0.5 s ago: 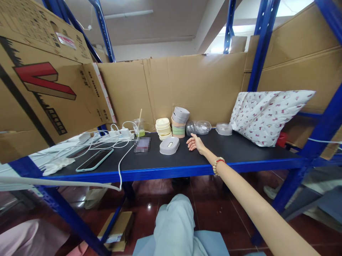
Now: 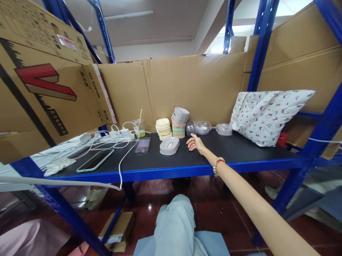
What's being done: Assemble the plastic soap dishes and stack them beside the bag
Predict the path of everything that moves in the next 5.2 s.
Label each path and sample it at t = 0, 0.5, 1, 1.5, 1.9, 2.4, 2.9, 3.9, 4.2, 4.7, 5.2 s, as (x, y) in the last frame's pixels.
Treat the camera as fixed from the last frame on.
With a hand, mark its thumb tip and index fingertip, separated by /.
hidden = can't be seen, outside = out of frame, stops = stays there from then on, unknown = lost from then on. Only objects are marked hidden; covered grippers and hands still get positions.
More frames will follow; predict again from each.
gray slotted soap dish: (169, 146) (169, 146) (171, 146) (169, 141) (168, 137) (172, 144) (174, 149) (172, 144) stops
clear soap dish lid: (202, 127) (202, 127) (202, 127) (202, 127) (202, 127) (198, 125) (176, 145) (172, 140) (172, 140) (175, 137) (173, 139)
right hand: (190, 134)/(187, 144) (192, 139)/(191, 141) (190, 141)/(194, 132) (191, 134)/(193, 131) (194, 129)/(196, 132) (205, 128)/(197, 129) (182, 135)/(181, 134) (174, 142)/(174, 140) (174, 141)/(174, 141) (180, 134)/(176, 139) unknown

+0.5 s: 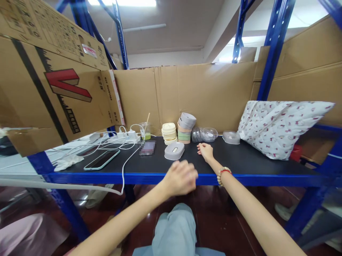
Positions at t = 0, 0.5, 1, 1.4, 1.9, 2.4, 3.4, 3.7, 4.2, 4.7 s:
gray slotted soap dish: (174, 151) (176, 151) (174, 146) (173, 142) (176, 150) (179, 155) (177, 149) stops
clear soap dish lid: (208, 134) (208, 134) (208, 134) (209, 134) (205, 132) (181, 150) (178, 145) (178, 145) (180, 143) (178, 145)
left hand: (190, 171)/(189, 168) (170, 151)/(171, 149) (169, 146)/(171, 142) (169, 145)/(171, 139) (172, 143)/(176, 143) (178, 144)/(182, 145) (178, 144)/(178, 141) (176, 142)/(178, 142) (169, 139)/(173, 140) (166, 139)/(170, 140)
right hand: (198, 146)/(196, 148) (195, 147)/(200, 138) (196, 140)/(198, 137) (200, 136)/(202, 138) (212, 135)/(203, 135) (187, 141)/(187, 140) (179, 147)/(179, 145) (179, 147)/(179, 146) (186, 140)/(181, 145) unknown

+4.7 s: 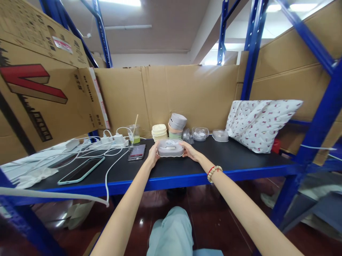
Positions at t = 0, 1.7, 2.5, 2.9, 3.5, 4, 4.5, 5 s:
gray slotted soap dish: (170, 151) (212, 130) stops
clear soap dish lid: (170, 146) (212, 126) stops
gray slotted soap dish: (178, 119) (178, 119) (183, 114) (165, 124) (168, 128) (167, 135) (164, 134) (161, 132)
left hand: (158, 141)/(162, 142) (157, 132)/(154, 127) (152, 128)/(150, 128) (156, 127)/(160, 125) (164, 127)/(163, 127) (167, 127)/(165, 132) (159, 126)/(162, 127) (153, 129)/(155, 128)

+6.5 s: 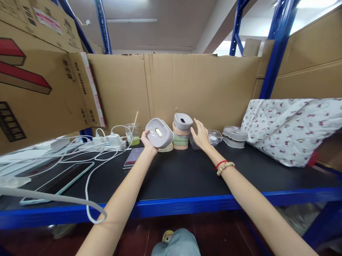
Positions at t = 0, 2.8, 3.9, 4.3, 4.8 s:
gray slotted soap dish: (159, 133) (175, 143) (170, 133) (231, 108) (235, 118)
clear soap dish lid: (214, 137) (175, 140) (169, 132) (230, 107) (235, 115)
left hand: (149, 130)/(151, 129) (172, 131)/(170, 131) (160, 123)/(163, 126) (157, 131)/(161, 131) (164, 132)/(167, 134)
right hand: (191, 128)/(192, 120) (180, 134)/(177, 138) (169, 141)/(174, 134) (229, 116)/(242, 114) unknown

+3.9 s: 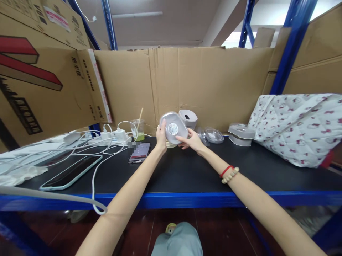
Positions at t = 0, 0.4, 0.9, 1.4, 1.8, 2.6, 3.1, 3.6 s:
gray slotted soap dish: (174, 129) (238, 104) (243, 115) (247, 124) stops
clear soap dish lid: (173, 128) (237, 103) (243, 111) (248, 120) stops
gray slotted soap dish: (188, 118) (188, 118) (188, 118) (188, 118) (188, 118) (169, 124) (175, 129) (174, 137)
cream soap dish tray: (165, 128) (165, 128) (165, 128) (165, 128) (165, 127) (166, 137) hidden hidden
left hand: (165, 119)/(168, 122) (161, 127)/(166, 128) (168, 128)/(171, 130) (175, 136)/(176, 133) (163, 133)/(165, 132) (158, 124)/(162, 125) (170, 125)/(170, 126) (175, 123)/(172, 129)
right hand: (173, 137)/(178, 130) (236, 112)/(250, 111) unknown

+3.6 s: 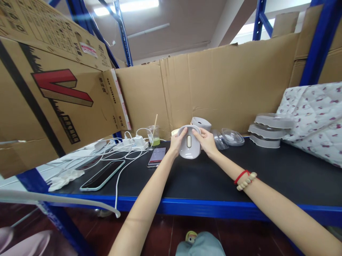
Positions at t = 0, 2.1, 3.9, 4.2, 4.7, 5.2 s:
gray slotted soap dish: (189, 142) (182, 136) (188, 137) (196, 145) (193, 146) (195, 148)
clear soap dish lid: (221, 139) (220, 139) (187, 136) (196, 143) (193, 145) (195, 148)
left hand: (189, 127)/(187, 133) (169, 130)/(175, 130) (181, 127)/(184, 128) (192, 130)/(193, 132) (189, 130)/(192, 132) (190, 132)/(191, 134)
right hand: (191, 130)/(190, 129) (216, 134)/(216, 135) (194, 132)/(198, 131) (194, 131)/(195, 135) (193, 132)/(193, 136) (191, 136)/(192, 136)

